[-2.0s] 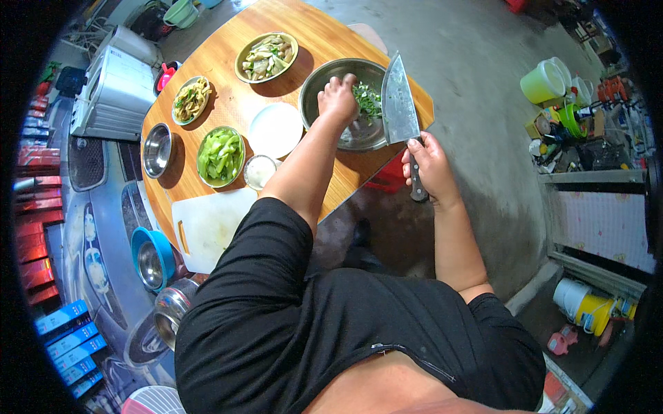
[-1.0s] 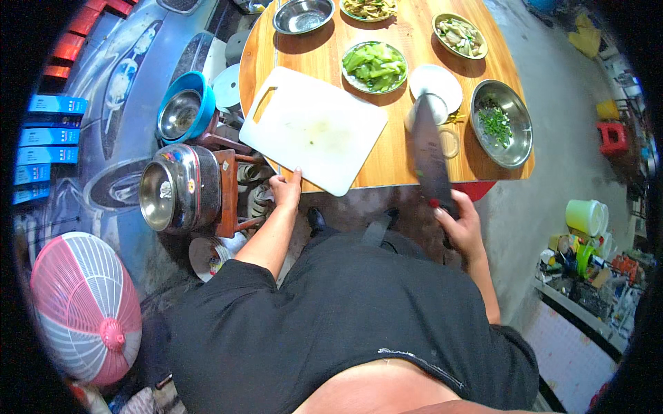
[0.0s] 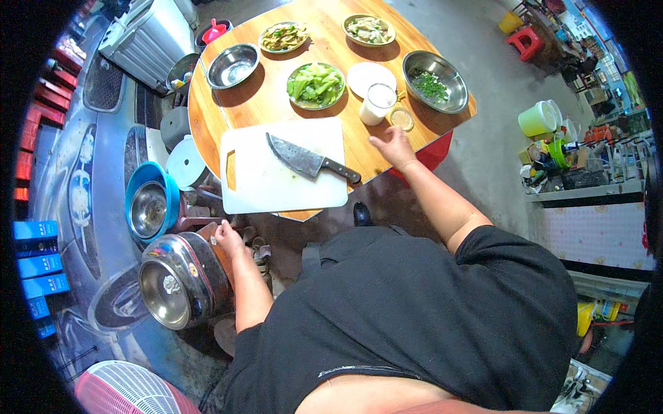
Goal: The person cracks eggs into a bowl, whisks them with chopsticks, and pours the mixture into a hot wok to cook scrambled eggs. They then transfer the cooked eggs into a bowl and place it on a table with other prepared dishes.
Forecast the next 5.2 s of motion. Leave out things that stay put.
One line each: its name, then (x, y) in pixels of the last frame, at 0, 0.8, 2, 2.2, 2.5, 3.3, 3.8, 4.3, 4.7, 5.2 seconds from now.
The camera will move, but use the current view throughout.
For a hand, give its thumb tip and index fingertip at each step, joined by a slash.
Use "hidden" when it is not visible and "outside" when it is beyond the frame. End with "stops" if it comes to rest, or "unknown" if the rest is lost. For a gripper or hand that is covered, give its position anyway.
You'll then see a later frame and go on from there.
kitchen knife with dark handle: (306, 160) (306, 160) (306, 160) (306, 160) (306, 160) (306, 160) (306, 160) (306, 160) (296, 169) (201, 187)
white cutting board: (284, 166) (284, 166) (284, 166) (284, 166) (284, 166) (284, 166) (279, 173) (276, 186) (248, 210) (167, 298)
glass jar of white seasoning: (377, 103) (465, 88) (469, 77) (470, 75) (471, 74) (401, 107) (357, 129) stops
left hand: (222, 220)/(227, 222) (238, 216)/(227, 216) (241, 231)/(224, 233) (243, 229)/(225, 232) (244, 234)/(227, 236) (262, 223)/(256, 229) (255, 203)/(257, 204) (260, 215)/(265, 213) (237, 235)/(240, 228) (187, 331)/(186, 324)
right hand: (368, 141)/(387, 127) (451, 108)/(473, 80) (462, 89)/(475, 73) (461, 89)/(474, 72) (461, 87)/(476, 70) (395, 127)/(403, 94) (360, 137)/(369, 106) (355, 184)/(355, 164) (327, 182)/(325, 167) (218, 212)/(223, 208)

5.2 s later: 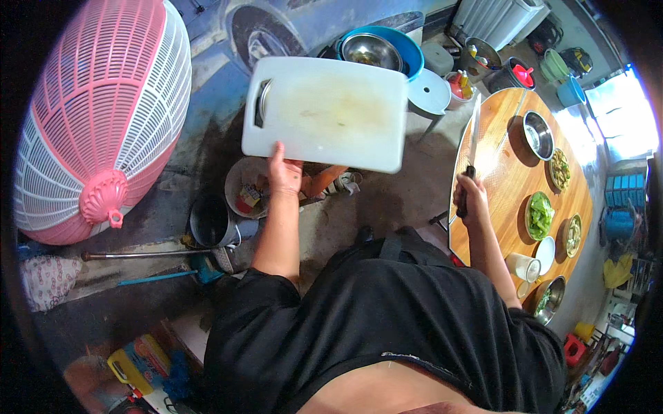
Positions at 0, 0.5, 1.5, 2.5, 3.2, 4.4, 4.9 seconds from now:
kitchen knife with dark handle: (473, 150) (434, 82) (440, 76) (385, 92) (351, 67) (353, 74) (353, 74)
white cutting board: (325, 114) (304, 97) (303, 72) (298, 74) (290, 71) stops
small white plate: (545, 255) (545, 255) (545, 255) (545, 255) (545, 255) (545, 253) (559, 261)
blue plastic basin: (381, 52) (381, 52) (391, 54) (331, 80) stops
steel bowl with food residue: (371, 53) (371, 53) (378, 52) (317, 107) hidden hidden hidden
left hand: (278, 143)/(282, 137) (273, 137)/(273, 142) (262, 118)/(265, 115) (274, 93)/(274, 95) (263, 115)/(264, 124) (483, 250)/(491, 231) (509, 282)/(521, 254)
right hand: (460, 176)/(461, 178) (423, 92)/(430, 95) (418, 78)/(421, 80) (371, 112)/(373, 113) (340, 108)/(343, 97) (535, 265)/(530, 265) (548, 281)/(548, 279)

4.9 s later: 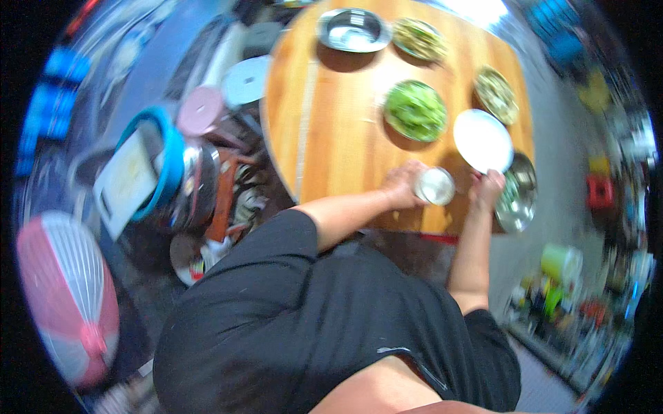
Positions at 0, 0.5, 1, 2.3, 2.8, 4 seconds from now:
glass jar of white seasoning: (432, 186) (239, 198) (153, 267) (304, 184) (326, 182) (249, 252)
round clear jar lid: (456, 190) (456, 190) (456, 190) (452, 172) (431, 178) (248, 257)
small white plate: (483, 141) (210, 121) hidden hidden hidden hidden
bunch of thin yellow strips: hidden (430, 184) (430, 184) (475, 161) (458, 173) hidden
left hand: (428, 206)/(425, 165) (264, 214)/(235, 186) (166, 263)/(154, 258) (320, 213)/(292, 166) (338, 212)/(315, 167) (254, 269)/(262, 215)
right hand: (491, 169)/(491, 166) (295, 90)/(295, 87) (143, 142)/(148, 132) (466, 164)/(470, 163) (449, 177)/(451, 172) (273, 224)/(270, 211)

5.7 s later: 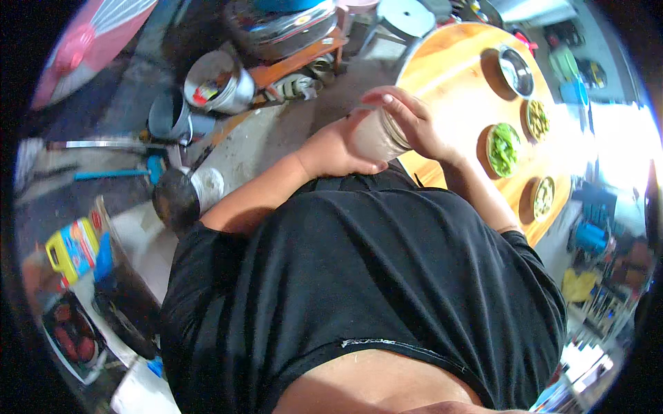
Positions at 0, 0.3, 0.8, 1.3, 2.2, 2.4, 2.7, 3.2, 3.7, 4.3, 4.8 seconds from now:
glass jar of white seasoning: (378, 135) (314, 157) (202, 204) (156, 200) (172, 276) (173, 284) (169, 290) (156, 278) (153, 277) (142, 385) (171, 353)
round clear jar lid: (396, 124) (307, 154) (174, 217) (132, 212) (154, 286) (159, 299) (158, 305) hidden hidden hidden hidden
left hand: (381, 171)/(377, 117) (316, 193)/(303, 143) (212, 232)/(189, 201) (167, 212)/(144, 209) (182, 285)/(165, 284) (183, 296)/(166, 293) (177, 305)/(163, 297) (163, 285)/(154, 283) (161, 284)/(153, 284) (213, 328)/(211, 332) (284, 317)/(286, 319)
right hand: (385, 98)/(367, 101) (285, 138)/(275, 135) (160, 220)/(166, 217) (126, 224)/(135, 225) (161, 298)/(162, 303) (158, 309)/(165, 306) (161, 310)/(159, 314) (146, 301)/(149, 303) (151, 306)/(143, 305) (136, 383)/(128, 391) (173, 352)/(170, 368)

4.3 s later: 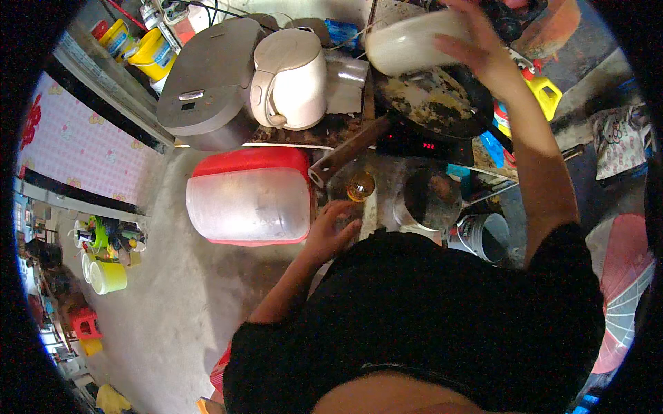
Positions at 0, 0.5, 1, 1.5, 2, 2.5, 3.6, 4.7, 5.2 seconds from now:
glass jar of white seasoning: (414, 43) (348, 75) stops
metal spatula with black handle: (485, 122) (485, 122) (485, 122) (485, 108) (489, 130) (455, 81) (481, 112) stops
left hand: (358, 227)/(350, 205) (292, 272)/(284, 263) (314, 226)/(297, 203) (335, 165)/(321, 149) (331, 166)/(320, 148) (328, 164)/(319, 147) (401, 209)/(396, 197) (216, 271)/(202, 259) (125, 176)/(121, 171)
right hand: (434, 47)/(436, 6) (349, 84)/(333, 49) (424, 75)/(415, 53) (533, 151)/(526, 130) (544, 155)/(534, 136) (493, 109)/(489, 94) (456, 174)/(456, 171) (364, 247)/(347, 245) (206, 73)/(216, 82)

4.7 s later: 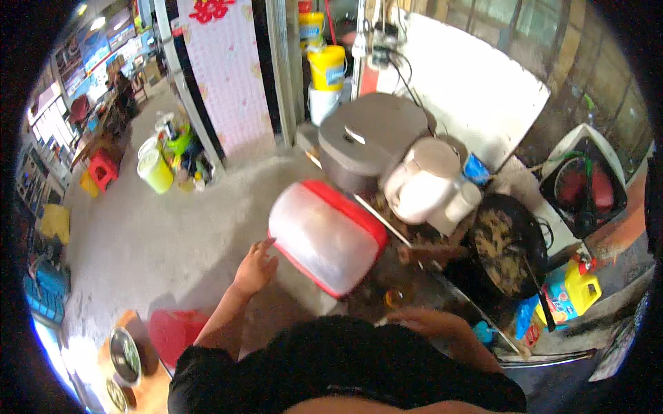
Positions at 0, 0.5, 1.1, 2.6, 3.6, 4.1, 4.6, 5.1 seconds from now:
black power plug with cord: (381, 52) (381, 52) (381, 52) (400, 54) hidden hidden hidden hidden
left hand: (274, 259)/(272, 242) (269, 135)/(267, 128) (376, 76)/(368, 67) (388, 69)/(389, 64) (377, 89)/(382, 85) (294, 91)/(295, 90) (398, 195)/(401, 190) (437, 257)/(432, 248)
right hand: (398, 330)/(386, 320) (418, 144)/(413, 152) (383, 52)/(391, 58) (387, 54)/(404, 57) (309, 104)/(316, 96) (315, 233)/(330, 221) (406, 394)/(423, 389) (521, 338)/(538, 329)

